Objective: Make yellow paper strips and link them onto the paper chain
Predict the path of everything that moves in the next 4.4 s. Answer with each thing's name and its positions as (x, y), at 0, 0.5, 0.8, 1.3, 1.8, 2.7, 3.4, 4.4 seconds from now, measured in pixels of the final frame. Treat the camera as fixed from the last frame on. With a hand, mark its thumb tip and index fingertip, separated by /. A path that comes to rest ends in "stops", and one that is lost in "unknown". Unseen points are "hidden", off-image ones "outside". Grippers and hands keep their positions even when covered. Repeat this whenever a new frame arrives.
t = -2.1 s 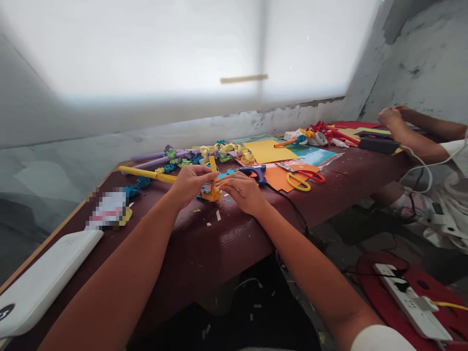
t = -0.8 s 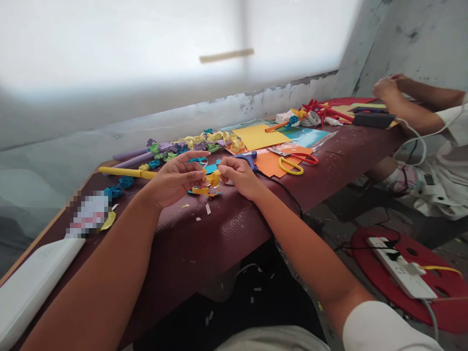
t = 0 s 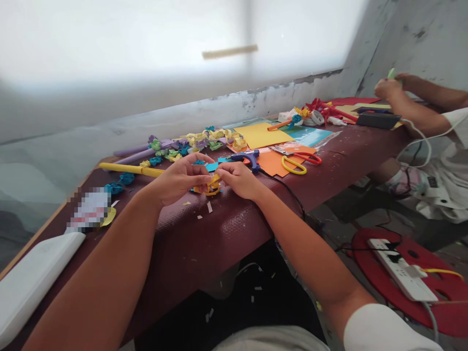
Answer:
paper chain with yellow rolled handle: (205, 189) (203, 188) (204, 188) (204, 188) (206, 188) (214, 188) (213, 186) (198, 167)
left hand: (213, 179)/(214, 164) (213, 177)/(210, 164) (215, 178)/(210, 168) (216, 177)/(215, 171) (216, 175)/(219, 173) (217, 176)/(219, 177) (213, 169)/(216, 172) (180, 179)/(177, 170)
right hand: (217, 172)/(223, 181) (218, 173)/(225, 183) (216, 172)/(222, 183) (219, 169)/(221, 181) (220, 169)/(227, 181) (218, 166)/(222, 179) (215, 165)/(219, 177) (245, 142)/(243, 149)

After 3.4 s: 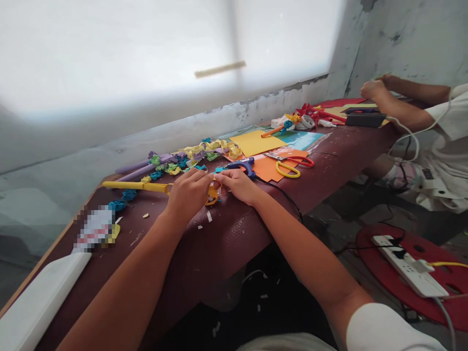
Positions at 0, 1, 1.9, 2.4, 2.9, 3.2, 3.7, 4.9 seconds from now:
paper chain with yellow rolled handle: (211, 196) (197, 179) (192, 174) (167, 186) (169, 188) (191, 187) stops
yellow paper sheet: (258, 142) (258, 142) (258, 142) (258, 142) (258, 142) (258, 142) (250, 137) (221, 101)
left hand: (210, 180)/(214, 182) (180, 192)/(177, 182) (165, 177)/(157, 168) (145, 180)/(142, 170) (168, 161)/(163, 152) (195, 171)/(195, 166) (192, 168)/(189, 166) (193, 167)/(187, 161)
right hand: (211, 176)/(216, 187) (238, 152)/(238, 158) (242, 150)/(241, 162) (213, 178)/(220, 180) (207, 181)/(214, 184) (254, 135)/(257, 134) (248, 154)/(250, 149) (241, 108)/(244, 105)

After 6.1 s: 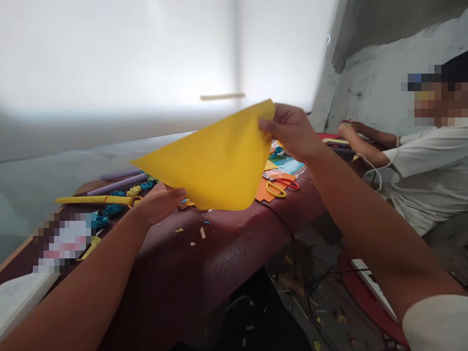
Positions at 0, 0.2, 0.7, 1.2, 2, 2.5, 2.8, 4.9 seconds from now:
yellow paper sheet: (216, 161) (218, 170) (196, 160) (199, 173) (219, 281) (218, 285) (220, 286) hidden
left hand: (189, 182)/(196, 177) (185, 178)/(191, 175) (181, 169)/(189, 168) (196, 175)/(198, 173) (208, 260)/(211, 242) stops
right hand: (257, 121)/(254, 118) (255, 148)/(256, 145) (183, 171)/(197, 175) (203, 166)/(213, 148) (231, 254)/(231, 234) (228, 258)/(228, 237) (230, 260)/(228, 238) (250, 187)/(253, 201)

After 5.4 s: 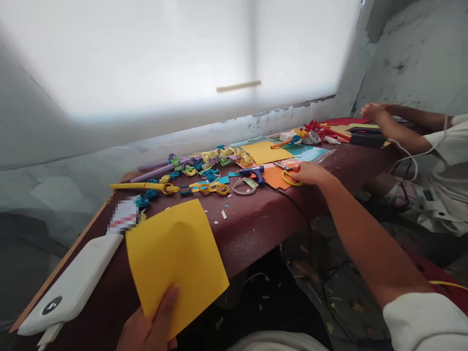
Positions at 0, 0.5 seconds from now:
scissors with red and yellow handles: (290, 175) (302, 163)

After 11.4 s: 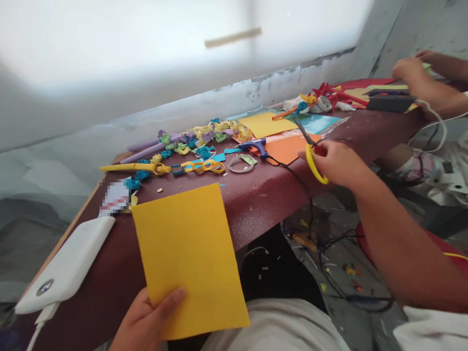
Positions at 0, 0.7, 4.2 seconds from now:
yellow paper sheet: (192, 258) (187, 251) (195, 206)
left hand: (189, 282)/(186, 277) (186, 270)/(182, 266) (204, 234)/(200, 204)
right hand: (299, 154)/(312, 162) (234, 249)/(231, 247) (203, 185)/(218, 196)

